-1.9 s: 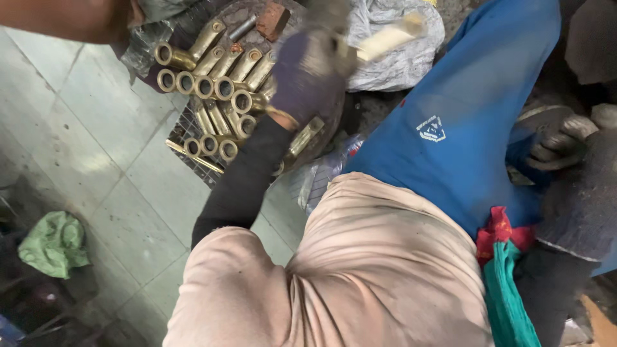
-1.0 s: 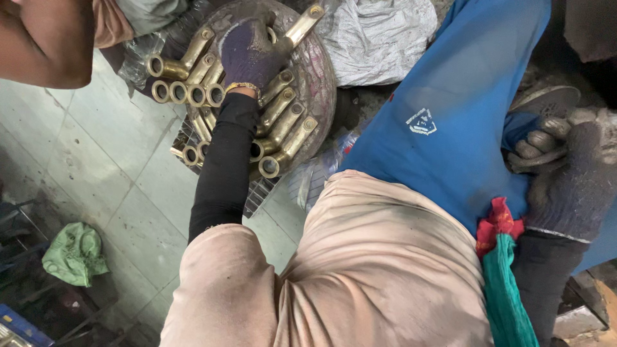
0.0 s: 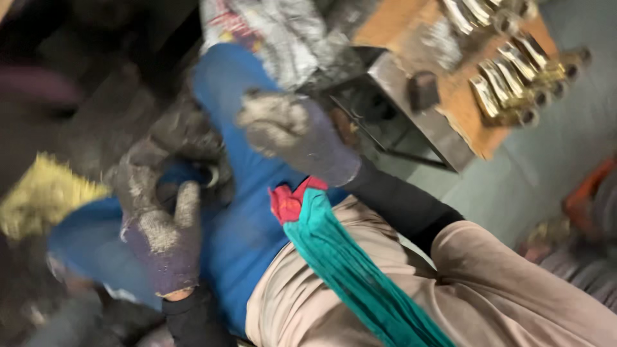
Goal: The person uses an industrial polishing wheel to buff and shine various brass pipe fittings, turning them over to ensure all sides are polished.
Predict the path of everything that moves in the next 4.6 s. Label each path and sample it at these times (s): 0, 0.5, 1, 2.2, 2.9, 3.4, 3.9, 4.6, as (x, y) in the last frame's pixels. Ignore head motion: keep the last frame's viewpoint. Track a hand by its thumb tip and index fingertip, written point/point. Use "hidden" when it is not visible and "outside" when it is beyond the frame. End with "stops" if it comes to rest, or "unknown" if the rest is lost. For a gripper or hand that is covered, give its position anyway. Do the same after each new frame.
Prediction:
brass faucet fitting: (498, 114) (498, 114) (512, 141) (154, 243) (95, 170) (123, 156) (154, 154) (170, 218)
left hand: (194, 185)/(149, 170) (214, 164)/(198, 151) (207, 170)/(196, 163) (187, 170)/(175, 164) (181, 120)/(175, 111) (193, 120)/(183, 109) (137, 151)/(120, 134) (213, 208)/(216, 188)
right hand: (264, 129)/(253, 121) (461, 107)/(482, 98) (495, 154)/(513, 147) (252, 187)/(241, 148) (184, 159)/(173, 134) (190, 157)/(180, 127) (203, 175)/(190, 148) (177, 202)/(155, 187)

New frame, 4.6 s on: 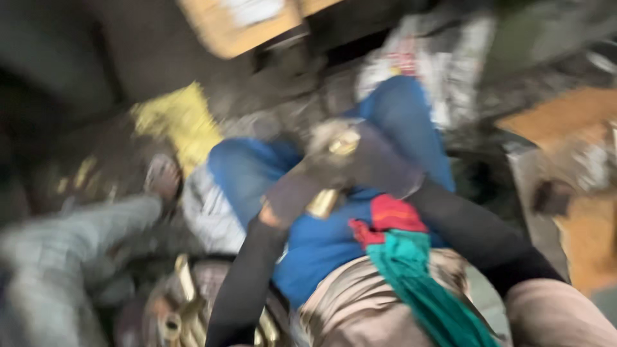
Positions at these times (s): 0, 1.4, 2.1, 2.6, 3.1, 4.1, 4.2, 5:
brass faucet fitting: (333, 178) (304, 144) (346, 176) (326, 156) (331, 116) (317, 118) (319, 115) (364, 148)
dark polishing compound block: (551, 198) (551, 198) (551, 198) (551, 198) (553, 178) (374, 62) (429, 69) (571, 211)
left hand: (329, 189)/(339, 174) (295, 150)/(305, 145) (346, 203)/(346, 160) (318, 190)/(328, 156) (308, 153)/(314, 142) (304, 132)/(318, 122) (304, 130)/(315, 119) (352, 178)/(370, 147)
right hand: (319, 170)/(313, 149) (281, 113)/(289, 110) (349, 144)/(360, 133) (495, 136)/(523, 123) (543, 178)/(547, 177) (344, 82)/(385, 16) (405, 87)/(444, 41) (483, 163)/(497, 149)

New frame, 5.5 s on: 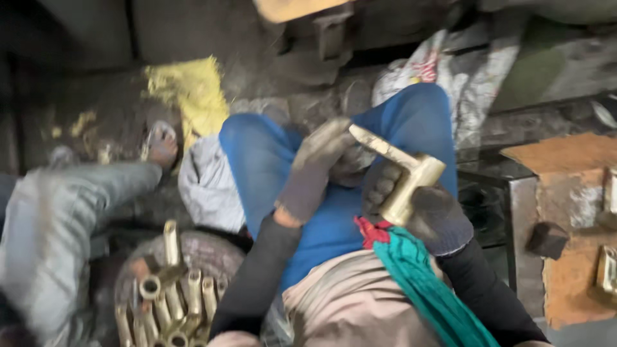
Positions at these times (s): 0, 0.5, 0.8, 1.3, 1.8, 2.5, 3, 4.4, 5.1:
brass faucet fitting: (413, 173) (359, 117) (355, 116) (348, 115) (338, 109) (398, 167) (386, 138) (356, 82) (397, 159)
left hand: (344, 140)/(356, 131) (329, 102)/(343, 100) (335, 115)/(340, 109) (322, 107)/(328, 101) (311, 97)/(319, 91) (318, 179)/(316, 160) (316, 143)/(323, 126) (311, 92)/(323, 88) (319, 178)/(319, 163)
right hand: (422, 194)/(394, 174) (346, 123)/(334, 105) (330, 104)/(325, 85) (324, 97)/(321, 90) (324, 98)/(312, 94) (413, 188)/(375, 161) (391, 167)/(376, 127) (351, 80)/(342, 74) (407, 170)/(384, 154)

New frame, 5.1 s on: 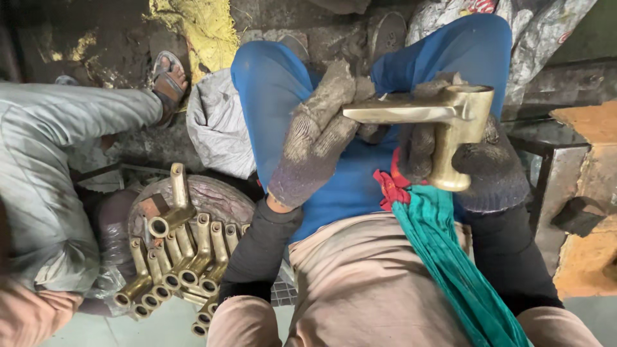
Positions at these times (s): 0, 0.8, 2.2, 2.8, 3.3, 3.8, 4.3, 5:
brass faucet fitting: (449, 116) (405, 9) (452, 121) (430, 60) (388, 23) (352, 23) (423, 109) (422, 119)
left hand: (350, 128)/(354, 109) (344, 27)/(357, 24) (347, 133)/(356, 119) (344, 64)/(359, 51) (331, 26)/(346, 26) (312, 19)/(327, 14) (380, 68)/(389, 44) (387, 135)/(394, 116)
right hand: (459, 131)/(433, 108) (400, 48)/(389, 25) (477, 138)/(433, 101) (426, 94)/(408, 44) (389, 75)/(375, 45) outside/(351, 1) (422, 126)/(416, 106) (415, 166)/(429, 102)

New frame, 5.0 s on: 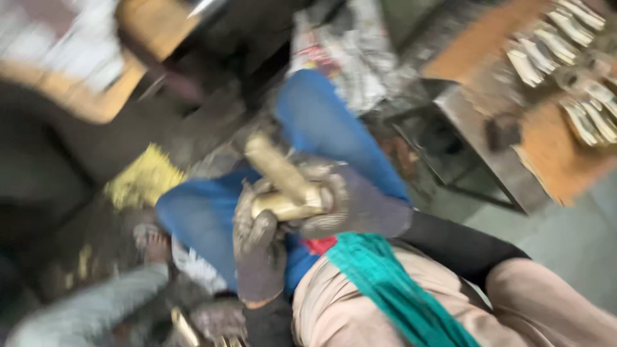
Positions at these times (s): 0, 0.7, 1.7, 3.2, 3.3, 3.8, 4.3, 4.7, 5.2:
brass faucet fitting: (289, 193) (255, 211) (223, 139) (229, 134) (232, 127) (247, 179) (269, 235) (268, 234) (263, 235)
left hand: (272, 219)/(275, 198) (201, 198)/(208, 180) (202, 125)/(209, 117) (222, 121)/(217, 118) (228, 115)/(223, 113) (201, 151)/(219, 151) (211, 228)/(218, 192) (213, 222)/(213, 197) (212, 248)/(216, 197)
right hand: (301, 232)/(279, 184) (276, 165)/(264, 144) (232, 111)/(233, 111) (236, 115)/(242, 114) (234, 114)/(239, 117) (264, 165)/(269, 155) (314, 187)/(312, 145) (315, 190)/(309, 155) (302, 211)/(298, 188)

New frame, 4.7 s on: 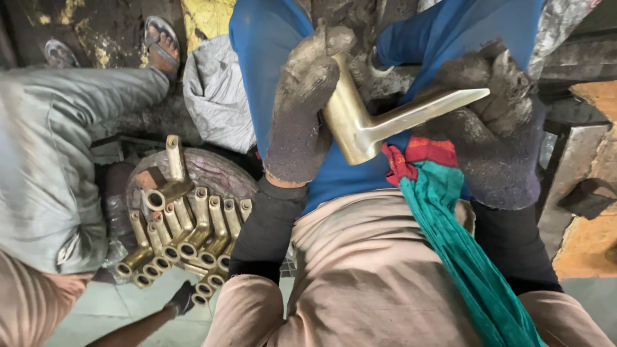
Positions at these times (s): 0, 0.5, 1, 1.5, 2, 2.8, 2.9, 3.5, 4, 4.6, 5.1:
brass faucet fitting: (366, 129) (378, 126) (384, 130) (409, 134) (409, 22) (379, 21) (382, 27) (421, 62) (403, 47) outside outside
dark polishing compound block: (587, 197) (587, 197) (587, 197) (587, 197) outside outside outside outside (615, 166) stops
left hand: (330, 73)/(339, 44) (333, 103)/(348, 46) (335, 108)/(348, 49) (368, 111)/(370, 91) (378, 37)/(382, 2) (345, 16)/(348, 11) (343, 20)/(345, 21) (371, 59)/(375, 41) (357, 49)/(359, 32) outside outside
right hand: (447, 115)/(476, 69) (423, 128)/(461, 99) (411, 152)/(434, 112) (470, 79)/(472, 65) (609, 185)/(607, 193) outside outside outside outside outside outside

